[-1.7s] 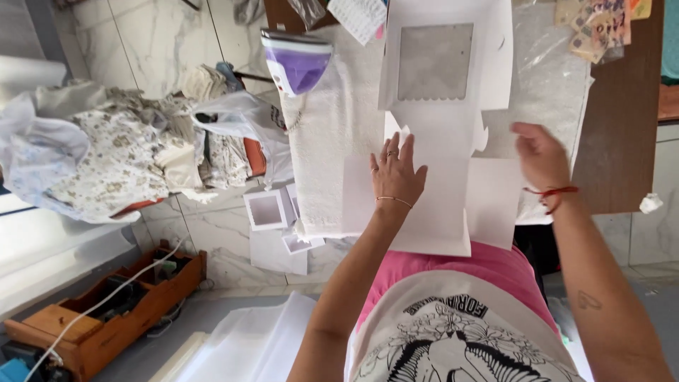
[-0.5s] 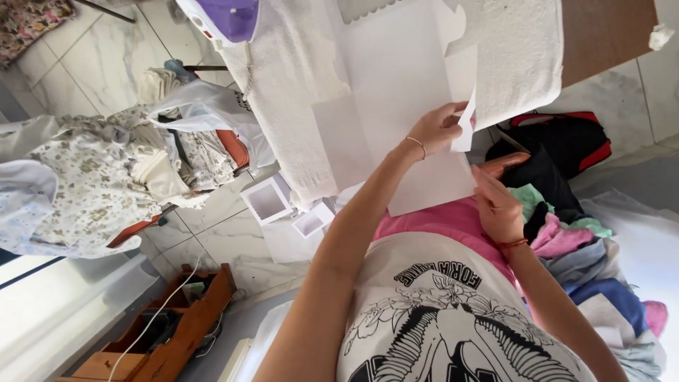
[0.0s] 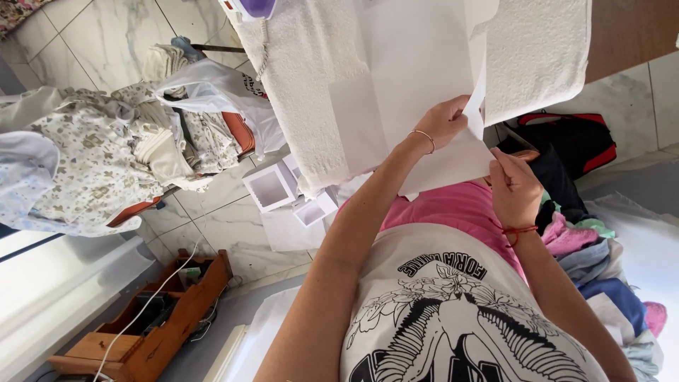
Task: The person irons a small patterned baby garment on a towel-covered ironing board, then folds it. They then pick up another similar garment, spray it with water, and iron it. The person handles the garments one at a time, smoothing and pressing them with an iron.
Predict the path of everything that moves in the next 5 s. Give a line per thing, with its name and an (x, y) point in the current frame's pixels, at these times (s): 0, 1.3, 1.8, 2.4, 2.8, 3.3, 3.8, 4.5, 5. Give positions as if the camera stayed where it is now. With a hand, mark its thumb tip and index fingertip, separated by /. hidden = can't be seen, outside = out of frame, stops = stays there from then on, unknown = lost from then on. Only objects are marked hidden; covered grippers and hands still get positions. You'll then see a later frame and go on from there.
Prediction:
white cardboard box with scalloped window: (419, 74) (415, 63) (406, 76) (422, 73) (428, 68) (430, 60) (422, 16) (421, 16) (441, 5)
left hand: (459, 123)/(474, 104) (421, 121)/(447, 86) (348, 141)/(354, 137) (394, 116)/(382, 115) (404, 121)/(393, 118) (395, 131)/(398, 133) (451, 76)/(458, 75) (473, 64)/(460, 63) (480, 59)/(473, 71)
right hand: (495, 163)/(494, 150) (477, 127)/(482, 113) (381, 166)/(368, 148) (392, 179)/(392, 193) (401, 165)/(392, 169) (376, 150)/(393, 154) (571, 4)/(564, 6) outside (487, 11)/outside

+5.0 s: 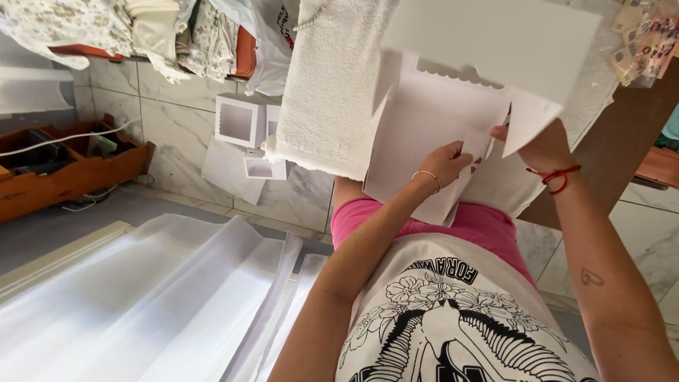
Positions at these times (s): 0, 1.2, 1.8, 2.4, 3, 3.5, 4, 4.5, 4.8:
white cardboard box with scalloped window: (467, 101) (490, 117) (459, 163) (466, 143) (474, 111) (469, 107) (467, 101) stops
left hand: (464, 159)/(454, 163) (475, 158)/(470, 153) (447, 204)/(434, 192) (470, 178)/(454, 171) (368, 136)/(375, 113) (376, 143)/(387, 134) (377, 146)/(387, 135) (361, 138)/(355, 125) (358, 135)/(361, 140)
right hand: (491, 130)/(513, 134) (480, 145)/(518, 142) (491, 160)/(516, 142) (474, 211)/(477, 189) (409, 115)/(382, 106) (401, 83)/(384, 88) (407, 90)/(404, 105) (399, 100)/(395, 105) (400, 103)/(394, 105)

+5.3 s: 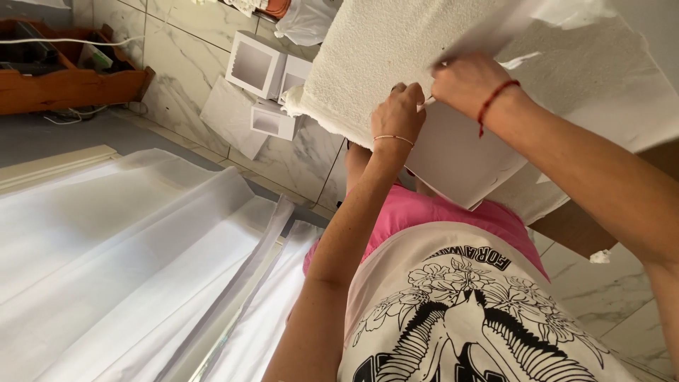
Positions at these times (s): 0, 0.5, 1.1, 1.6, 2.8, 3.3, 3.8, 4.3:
white cardboard box with scalloped window: (536, 95) (550, 122) (460, 166) (457, 168) (296, 104) (223, 73) (225, 64) (249, 68)
left hand: (416, 105)/(417, 106) (440, 147)/(405, 61) (384, 132)/(439, 146) (394, 158)/(412, 182) (260, 156)/(246, 136) (197, 86)/(204, 101) (212, 62)/(211, 63) outside
right hand: (464, 100)/(453, 91) (650, 240)/outside (480, 234)/(484, 230) (476, 224)/(469, 233) (299, 132)/(311, 89) (289, 88)/(294, 52) (286, 78)/(293, 47) (222, 70)/(225, 37)

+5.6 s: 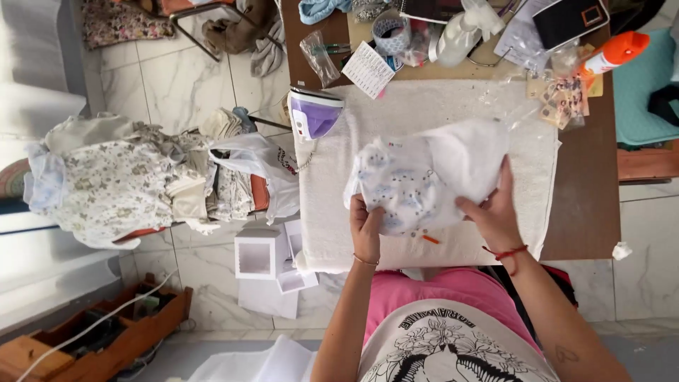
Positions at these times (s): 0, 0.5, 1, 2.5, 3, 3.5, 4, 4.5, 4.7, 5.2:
clear spray bottle: (462, 38) (470, 73) (478, 105) (524, 256) (508, 289) (513, 122) (477, 107) stops
small orange stick: (431, 239) hidden hidden (403, 271) (415, 109) stops
left hand: (378, 212)/(373, 205) (400, 228)/(399, 234) (418, 262)/(409, 272) (397, 271)/(397, 272) (402, 117)/(408, 112) (375, 206)/(368, 199) (401, 234)/(393, 235) (382, 238)/(382, 226) (386, 228)/(389, 229) (395, 229)/(388, 228)

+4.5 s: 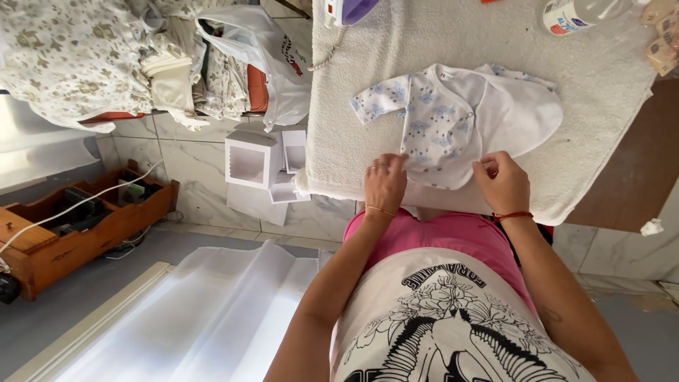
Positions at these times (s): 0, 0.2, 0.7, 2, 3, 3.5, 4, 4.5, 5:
white baby garment with blue print: (467, 122) (464, 120) (465, 119) (448, 112) (479, 114) (481, 114) (478, 113) (466, 113) (462, 113)
purple and white iron: (349, 12) (349, 12) (349, 12) outside (421, 163) (429, 147) (427, 137) (419, 112) (416, 112)
left hand: (401, 170)/(405, 156) (410, 160)/(413, 162) (421, 163)/(412, 161) (317, 171)/(318, 153) (413, 87)/(401, 75) (422, 78)/(404, 79) (407, 83)/(389, 83) (381, 84)/(368, 89) (380, 82)/(369, 87)
right hand: (473, 164)/(482, 165) (460, 150)/(466, 147) (467, 149)/(473, 146) (308, 16)/(320, 11) (429, 162)/(422, 173) (434, 145)/(428, 156) (419, 139)/(421, 154) (407, 113)/(424, 132) (406, 112)/(424, 132)

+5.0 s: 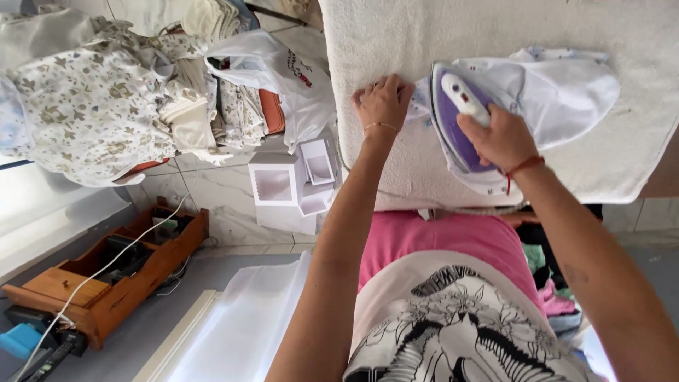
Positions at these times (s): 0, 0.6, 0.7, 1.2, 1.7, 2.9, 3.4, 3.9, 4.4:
white baby garment with blue print: (515, 106) (512, 106) (511, 107) (512, 108) (507, 108) (504, 116) stops
purple and white iron: (464, 117) (464, 118) (464, 118) (462, 122) (459, 122) (383, 110) (385, 103) (388, 115) (382, 145)
left hand: (410, 87)/(399, 94) (384, 110)/(365, 106) (370, 119)/(358, 125) (394, 127)/(388, 119) (412, 115)/(417, 84) (308, 186)/(293, 170) (309, 188)/(295, 171) (316, 192)/(299, 173) (317, 190)/(301, 170)
right hand: (455, 120)/(478, 138) (456, 123)/(476, 137) (459, 123)/(476, 137) (457, 124)/(473, 137) (454, 125)/(469, 136) (391, 92)/(388, 109) (393, 81)/(389, 95) (390, 99)/(387, 116) (371, 138)/(376, 153)

